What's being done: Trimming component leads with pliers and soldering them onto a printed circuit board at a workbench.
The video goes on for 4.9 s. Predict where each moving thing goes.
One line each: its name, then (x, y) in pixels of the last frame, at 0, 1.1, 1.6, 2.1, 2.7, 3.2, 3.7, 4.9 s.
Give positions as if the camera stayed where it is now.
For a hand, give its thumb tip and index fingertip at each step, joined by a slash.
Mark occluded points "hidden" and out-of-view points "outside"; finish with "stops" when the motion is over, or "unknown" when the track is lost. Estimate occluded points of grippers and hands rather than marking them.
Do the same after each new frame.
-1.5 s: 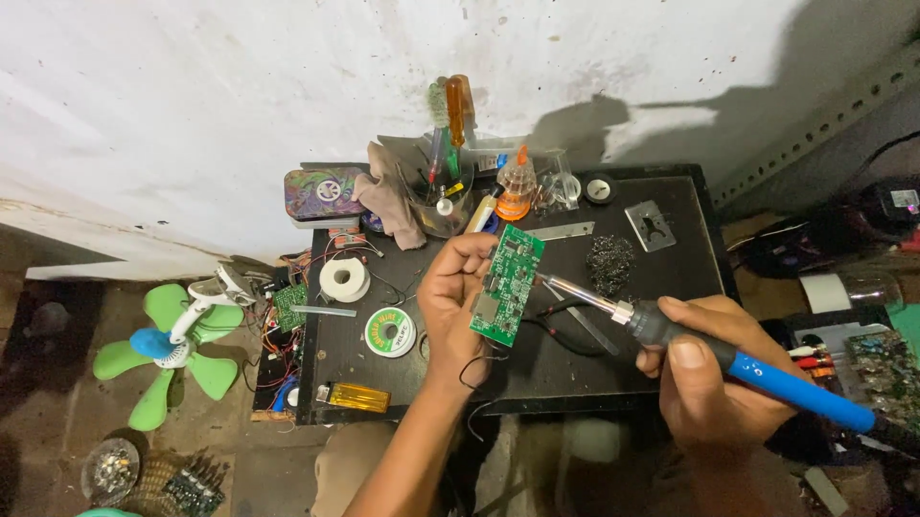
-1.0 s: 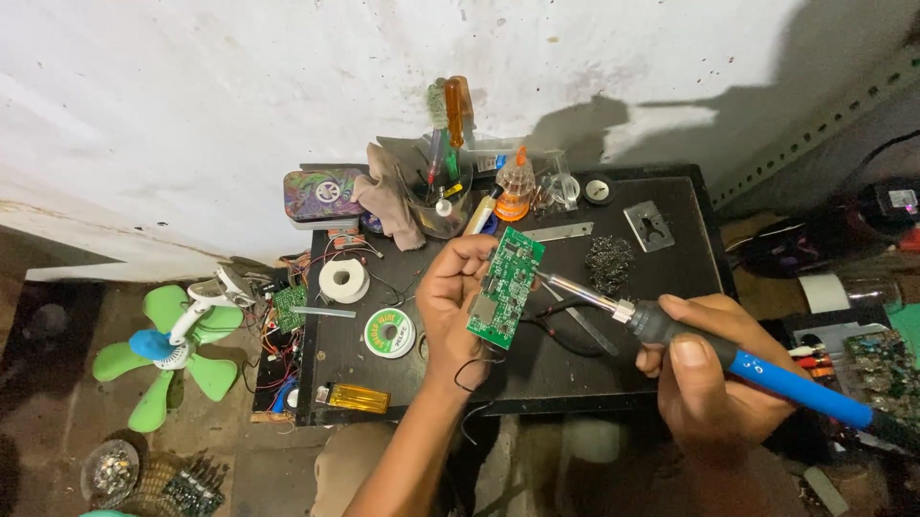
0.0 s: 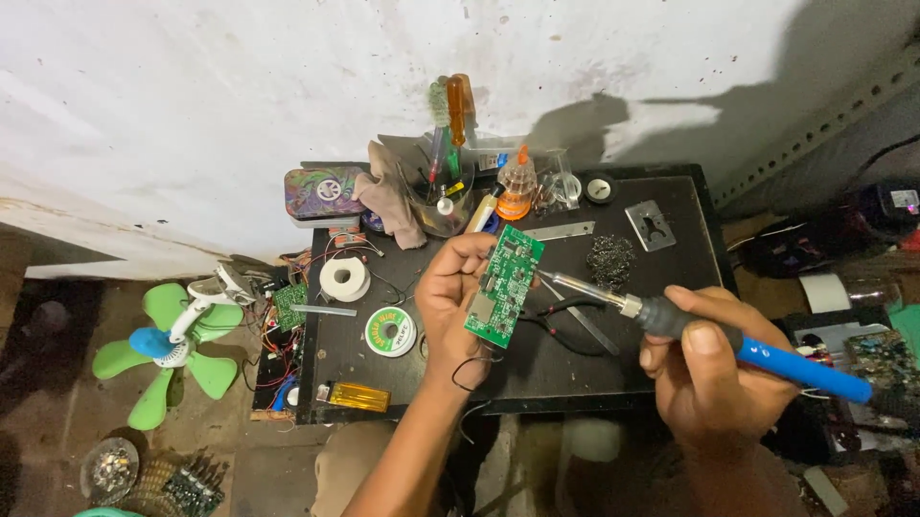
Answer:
green printed circuit board: (503, 286) (509, 285) (508, 285) (508, 283) (508, 283) (506, 284) (523, 319) (522, 320)
blue-handled soldering iron: (700, 333) (691, 351) (684, 351) (683, 352) (680, 356) (705, 335) (740, 338) (732, 343)
left hand: (503, 267)/(510, 251) (492, 264)/(493, 250) (493, 261)/(494, 248) (493, 262)/(492, 248) (489, 260)/(491, 248) (509, 275)/(513, 249) (519, 298)/(536, 272) (524, 293)/(535, 275)
right hand: (693, 331)/(671, 295) (670, 347)/(665, 308) (663, 343)/(659, 311) (657, 343)/(657, 311) (658, 346)/(656, 315) (692, 336)/(681, 304) (760, 331)/(719, 323) (736, 333)/(703, 330)

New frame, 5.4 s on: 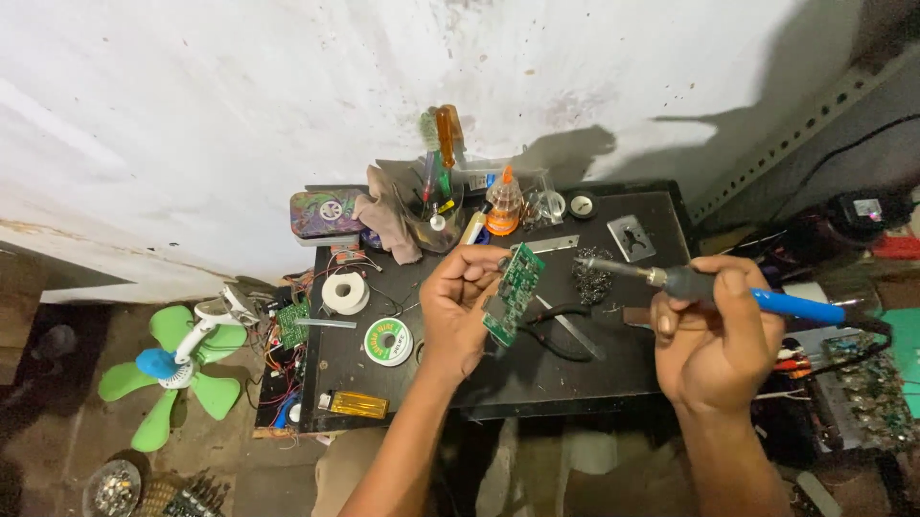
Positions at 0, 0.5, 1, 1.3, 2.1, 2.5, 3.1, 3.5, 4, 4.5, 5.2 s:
green printed circuit board: (513, 294) (515, 283) (537, 292) (556, 307) (576, 304) (573, 315) (567, 331) (565, 329) (559, 309) (556, 294) (555, 295)
blue-handled soldering iron: (707, 287) (713, 281) (672, 267) (642, 287) (629, 290) (626, 284) (627, 301) (628, 306) (722, 305) (708, 388) (671, 392)
left hand: (511, 271)/(508, 258) (503, 276)/(481, 244) (519, 281)/(492, 241) (538, 302)/(539, 289) (583, 340)/(553, 279) (582, 342)/(559, 294) (544, 312)/(548, 300) (559, 315)/(560, 305) (539, 304)/(551, 302) (531, 294)/(546, 292) (530, 296)/(543, 292)
right hand: (725, 278)/(700, 273) (735, 267)/(698, 260) (682, 268)/(671, 238) (607, 298)/(621, 245) (583, 330)/(607, 249) (582, 334)/(610, 258) (569, 350)/(601, 278) (571, 346)/(599, 287) (712, 324)/(733, 269) (696, 382)/(693, 351) (659, 388)/(666, 359)

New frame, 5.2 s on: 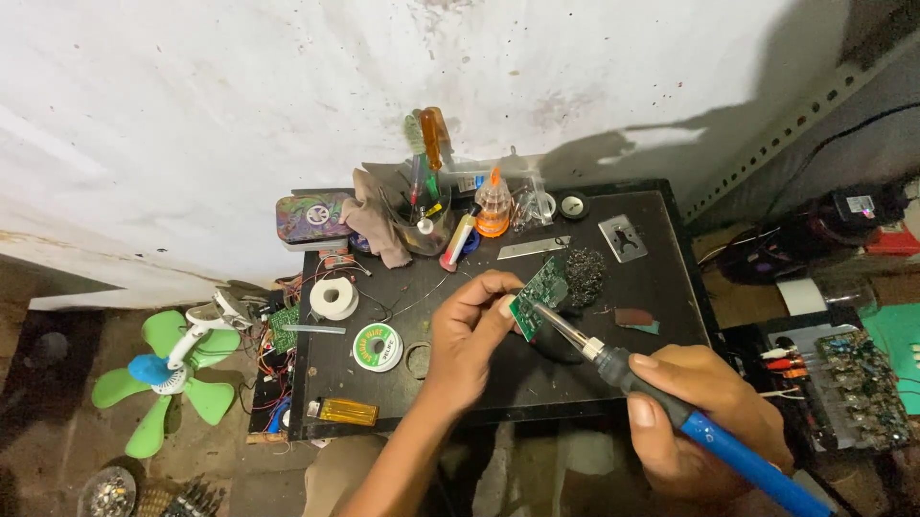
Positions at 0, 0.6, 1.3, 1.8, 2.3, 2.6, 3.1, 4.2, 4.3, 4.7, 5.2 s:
blue-handled soldering iron: (654, 398) (646, 394) (653, 396) (650, 395) (671, 377) (670, 377) (660, 390) stops
right hand: (642, 394)/(648, 363) (632, 396)/(635, 362) (639, 400)/(644, 361) (637, 393)/(641, 361) (659, 376)/(662, 342) (659, 375)/(654, 344) (648, 385)/(649, 355) (644, 391)/(646, 360) (640, 393)/(639, 360) (637, 389)/(638, 357) (641, 388)/(648, 358)

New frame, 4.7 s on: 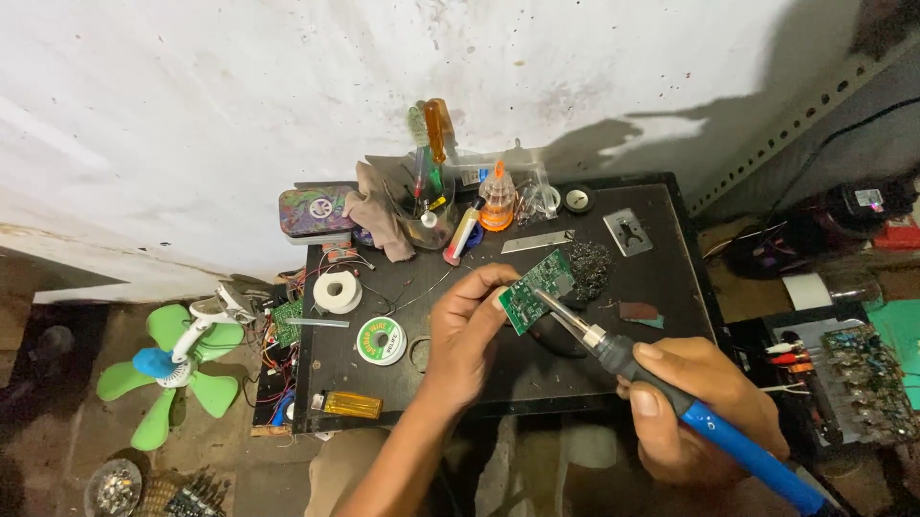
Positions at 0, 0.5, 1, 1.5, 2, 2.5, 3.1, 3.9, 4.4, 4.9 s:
green printed circuit board: (538, 292) (537, 292) (537, 292) (538, 292) (520, 329) (540, 361) (547, 375) stops
blue-handled soldering iron: (655, 388) (660, 387) (658, 382) (657, 382) (745, 325) (708, 317) (719, 329) (702, 320) (692, 314) (690, 305)
left hand: (506, 294)/(524, 285) (507, 293)/(524, 287) (507, 292)/(524, 286) (507, 295)/(524, 286) (492, 304)/(511, 321) (515, 330)/(536, 345) (520, 345)/(548, 355) (529, 349)/(551, 362) stops
right hand: (643, 385)/(645, 352) (647, 384)/(654, 353) (644, 380)/(649, 347) (643, 376)/(647, 346) (776, 328)/(733, 311) (734, 298)/(686, 309) (742, 316)/(695, 324) (720, 304)/(675, 320) (706, 290)/(669, 315) (699, 276)/(667, 306)

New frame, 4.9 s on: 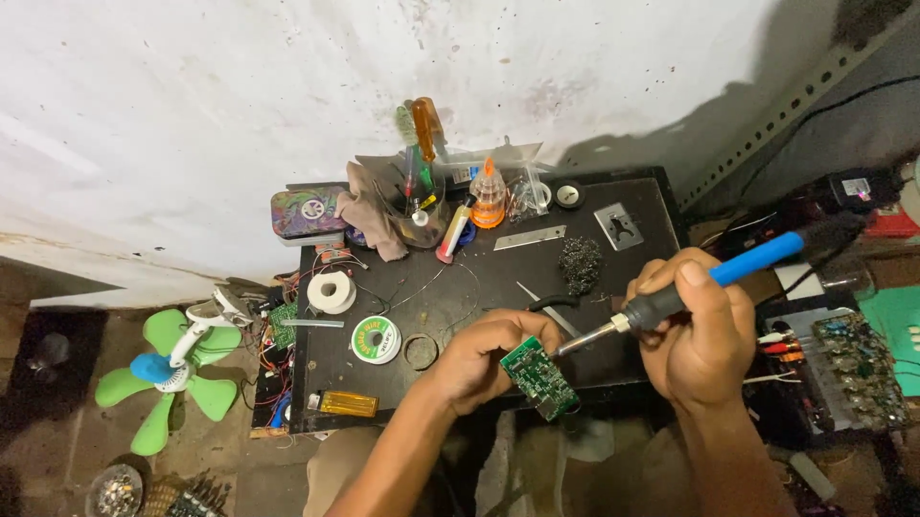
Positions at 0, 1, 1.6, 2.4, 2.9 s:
green printed circuit board: (539, 378) (541, 378) (543, 378) (544, 356) (560, 336)
blue-handled soldering iron: (674, 299) (671, 297) (671, 296) (700, 289) (700, 287)
left hand: (522, 350)/(546, 362) (529, 358)/(563, 359) (531, 355)/(551, 362) (531, 340)/(548, 344) (543, 322)/(558, 326)
right hand: (682, 270)/(652, 300) (671, 261)/(640, 296) (673, 267)/(649, 300) (709, 257)/(680, 287) (715, 258)/(678, 285)

